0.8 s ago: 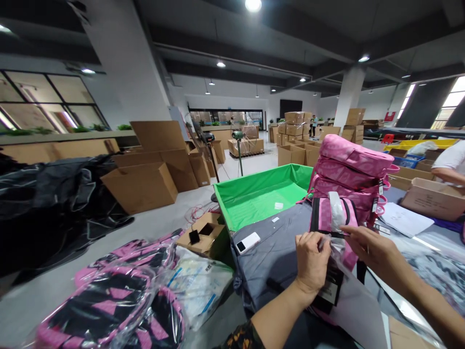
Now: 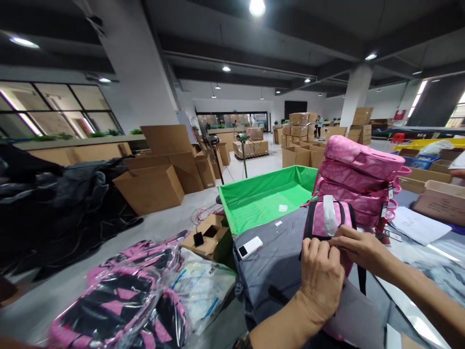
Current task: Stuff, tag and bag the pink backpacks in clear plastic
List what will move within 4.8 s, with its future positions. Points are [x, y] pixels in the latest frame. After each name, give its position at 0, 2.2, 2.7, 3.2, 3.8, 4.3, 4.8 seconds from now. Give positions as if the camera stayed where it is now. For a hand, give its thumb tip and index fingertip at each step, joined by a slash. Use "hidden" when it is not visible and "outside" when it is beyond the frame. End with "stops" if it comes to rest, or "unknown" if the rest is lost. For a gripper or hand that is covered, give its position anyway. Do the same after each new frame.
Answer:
pink and black backpack: [331, 238] [338, 257] [344, 263] [352, 269] [335, 247] [336, 253] [334, 256]
white wrapping paper: [356, 312] [334, 278] [344, 284] [355, 292] [352, 285] [350, 280] [356, 296]
piece of clear tape: hidden hidden hidden outside [348, 253] [350, 261] hidden
left hand: [334, 252]/[337, 256] [326, 261]/[336, 264] unknown

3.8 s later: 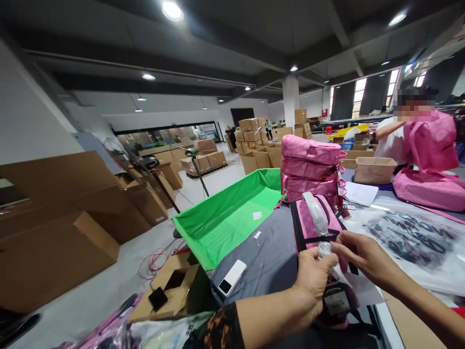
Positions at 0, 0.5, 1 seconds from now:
white wrapping paper: [345, 274] [342, 269] [351, 283]
left hand: [339, 256]/[336, 254] [337, 244]/[335, 254] [330, 246]/[334, 259]
right hand: [329, 243]/[342, 255] [339, 249]/[342, 249] [325, 249]/[337, 253]

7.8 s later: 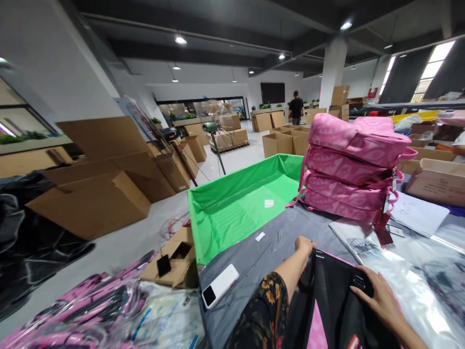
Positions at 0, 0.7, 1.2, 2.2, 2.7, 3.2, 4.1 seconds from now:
pink and black backpack: [338, 310] outside outside outside [341, 342] [325, 323] [345, 346]
left hand: [317, 236]/[312, 240] [317, 302]/[324, 296] [323, 275]/[324, 278] [334, 279]/[333, 281] outside/[355, 293] [364, 341]/[350, 289] [357, 318]/[337, 278]
right hand: [352, 284]/[354, 269] [360, 339]/[359, 319] [348, 296]/[351, 287] [362, 298]/[361, 295] [352, 286]/[349, 286] [313, 263]/[317, 261] [383, 298]/[366, 278]

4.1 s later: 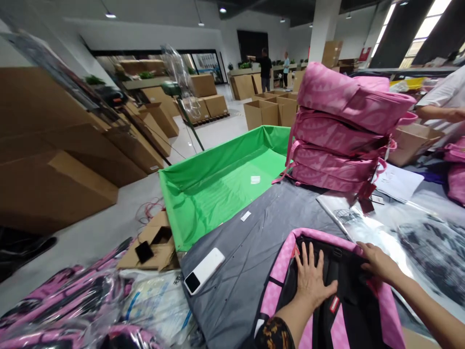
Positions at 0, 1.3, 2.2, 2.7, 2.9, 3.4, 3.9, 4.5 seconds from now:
pink and black backpack: [328, 305] [333, 328] [326, 334] [325, 340] [325, 343] [324, 303] [321, 297] outside
clear printed plastic bag: [414, 247] [414, 247] [414, 247] [414, 247] [414, 247] [414, 247] [432, 260] [387, 286]
left hand: [340, 283]/[323, 249] [341, 283]/[338, 257] outside outside/[330, 343] outside/[323, 341] [327, 322]/[337, 310] [325, 306]/[336, 307] [333, 326]/[333, 326]
right hand: [363, 262]/[349, 246] [339, 346]/[323, 314] outside outside outside/[309, 341] [380, 263]/[375, 260] [438, 265]/[431, 281] outside/[340, 348]

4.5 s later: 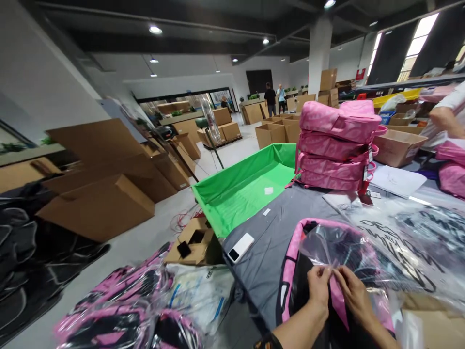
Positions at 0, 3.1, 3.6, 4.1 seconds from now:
pink and black backpack: [334, 286] [324, 276] [323, 275] [321, 274]
clear printed plastic bag: [381, 257] [325, 273] [324, 279] [322, 284]
left hand: [331, 263]/[334, 271] [265, 278]/[268, 275] unknown

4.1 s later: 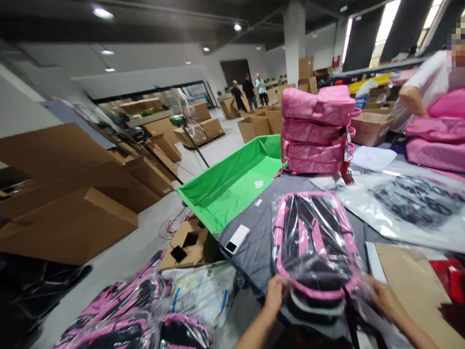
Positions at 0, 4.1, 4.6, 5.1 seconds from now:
pink and black backpack: [314, 247] [311, 232] [313, 233] [317, 210]
clear printed plastic bag: [316, 257] [318, 254] [318, 256] [323, 231]
right hand: [365, 289]/[366, 291] [392, 335]/[391, 333] [372, 323]/[378, 327] [370, 300]/[378, 306]

